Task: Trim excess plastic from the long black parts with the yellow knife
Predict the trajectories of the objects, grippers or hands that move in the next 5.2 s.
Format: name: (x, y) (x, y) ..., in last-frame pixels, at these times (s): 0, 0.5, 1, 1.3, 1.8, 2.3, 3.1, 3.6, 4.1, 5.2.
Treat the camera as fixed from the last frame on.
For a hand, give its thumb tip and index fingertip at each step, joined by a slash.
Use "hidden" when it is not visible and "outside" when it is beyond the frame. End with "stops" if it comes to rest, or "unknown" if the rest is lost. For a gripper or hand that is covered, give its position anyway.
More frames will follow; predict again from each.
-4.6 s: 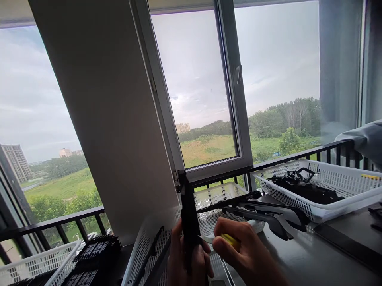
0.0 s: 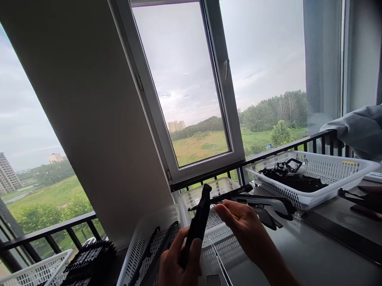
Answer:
long black plastic part: (196, 230) (197, 229) (194, 229) (196, 228) (198, 230) (199, 230) (197, 230) (203, 230) (198, 232) (207, 240)
small yellow-handled knife: (228, 209) (228, 212) (226, 214) (227, 212) (230, 213) (232, 214) (231, 216) (233, 213) (221, 225) hidden
left hand: (197, 235)/(198, 234) (201, 232)/(200, 228) (198, 234)/(197, 227) (199, 234)/(198, 228) (201, 235)/(200, 228) (202, 236)/(202, 230) (199, 235)/(201, 230) (203, 240)/(207, 232) (196, 234)/(202, 232) (204, 244)/(208, 234)
right hand: (214, 204)/(229, 225) (212, 203)/(226, 225) (211, 207)/(224, 227) (211, 206)/(227, 227) (215, 206)/(231, 227) (216, 207)/(233, 226) (212, 209)/(230, 230) (217, 205)/(233, 225) (200, 218)/(222, 237) (212, 235)/(223, 268)

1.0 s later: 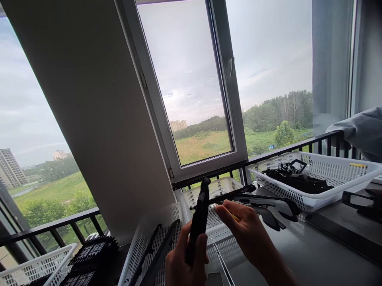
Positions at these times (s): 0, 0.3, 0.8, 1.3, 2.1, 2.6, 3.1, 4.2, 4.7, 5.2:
long black plastic part: (198, 226) (199, 226) (201, 228) (202, 228) (200, 228) (206, 228) (201, 230) (210, 238) (213, 240) (209, 237)
small yellow-handled knife: (229, 213) (230, 211) (234, 212) (236, 213) (234, 215) (236, 212) (225, 223) hidden hidden hidden
left hand: (201, 232)/(200, 225) (202, 232)/(201, 226) (205, 232)/(203, 226) (205, 234)/(205, 228) (203, 233)/(204, 228) (206, 238)/(210, 230) (199, 232)/(205, 230) (208, 242)/(211, 232) (211, 242)/(218, 240) (207, 239)/(211, 233)
right hand: (214, 205)/(228, 226) (215, 205)/(231, 225) (219, 204)/(235, 226) (220, 205)/(237, 225) (216, 207)/(234, 229) (221, 204)/(236, 224) (204, 216)/(225, 235) (216, 233)/(226, 266) (212, 230)/(227, 260) (216, 231)/(232, 258)

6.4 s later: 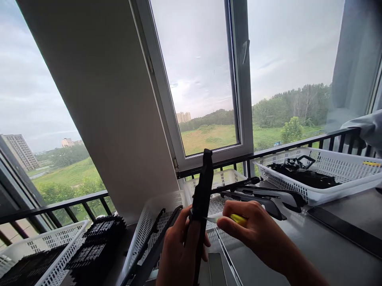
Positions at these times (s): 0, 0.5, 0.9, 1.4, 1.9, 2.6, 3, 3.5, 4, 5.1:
long black plastic part: (199, 216) (199, 227) outside outside outside outside outside outside outside outside
small yellow-handled knife: (234, 219) (245, 239) (242, 273) outside outside outside outside outside outside outside
left hand: (199, 215)/(206, 210) (198, 224)/(205, 221) outside outside outside outside outside outside outside outside
right hand: (212, 217)/(234, 233) (217, 239)/(241, 252) outside outside outside outside outside outside outside outside

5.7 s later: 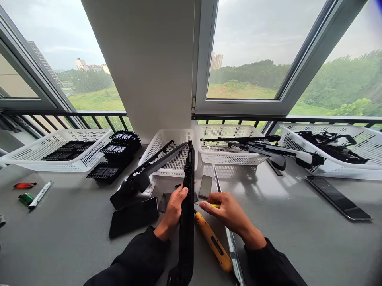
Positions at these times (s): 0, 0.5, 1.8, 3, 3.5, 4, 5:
small yellow-handled knife: (212, 206) (211, 204) (205, 220) (205, 221) (205, 220) (211, 205) (204, 218)
left hand: (188, 185)/(196, 184) (194, 189)/(199, 193) (192, 188)/(192, 191) (190, 184)/(190, 189) (189, 184)/(190, 188) (191, 186)/(193, 197) unknown
right hand: (198, 202)/(211, 212) (197, 200)/(209, 210) (187, 224)/(204, 227) (187, 224)/(204, 226) (186, 224)/(204, 226) (197, 198)/(207, 210) (189, 220)/(202, 225)

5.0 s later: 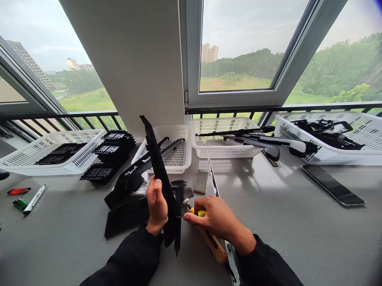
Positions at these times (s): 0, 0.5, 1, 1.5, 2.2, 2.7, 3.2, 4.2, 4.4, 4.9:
long black plastic part: hidden hidden (162, 182) (160, 177) (155, 177) (158, 177) (159, 178) (180, 178) (184, 178) (194, 170)
small yellow-handled knife: (199, 214) (198, 213) (201, 211) (202, 207) (202, 202) (202, 205) (202, 206) (199, 213) (201, 211) (208, 199)
right hand: (184, 216)/(197, 220) (182, 214)/(195, 219) (185, 209)/(200, 217) (187, 200)/(203, 215) (190, 193)/(206, 211) (188, 197)/(203, 214) (187, 198)/(202, 216) (183, 215)/(196, 221) (186, 209)/(198, 217) (196, 192)/(204, 203)

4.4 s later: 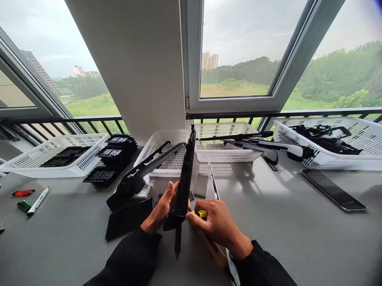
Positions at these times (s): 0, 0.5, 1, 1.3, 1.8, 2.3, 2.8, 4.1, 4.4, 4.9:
long black plastic part: (185, 181) (194, 173) (188, 165) (189, 164) (201, 169) stops
small yellow-handled knife: (201, 214) (209, 202) (209, 203) (211, 204) (212, 204) (211, 202) (214, 201) (214, 203) (214, 203) (216, 201)
left hand: (172, 180)/(191, 187) (191, 198)/(195, 182) (188, 189)/(189, 182) (188, 187)/(189, 182) (196, 200)/(189, 179) (197, 200)/(197, 194) (197, 203)/(198, 195) (195, 199)/(196, 194) stops
right hand: (186, 212)/(198, 220) (197, 195)/(205, 207) (198, 195)/(205, 206) (199, 197)/(209, 209) (199, 195)/(207, 209) (199, 193)/(210, 211) (202, 191)/(216, 211) (201, 194)/(211, 211) (200, 193)/(215, 213) (202, 192)/(218, 213)

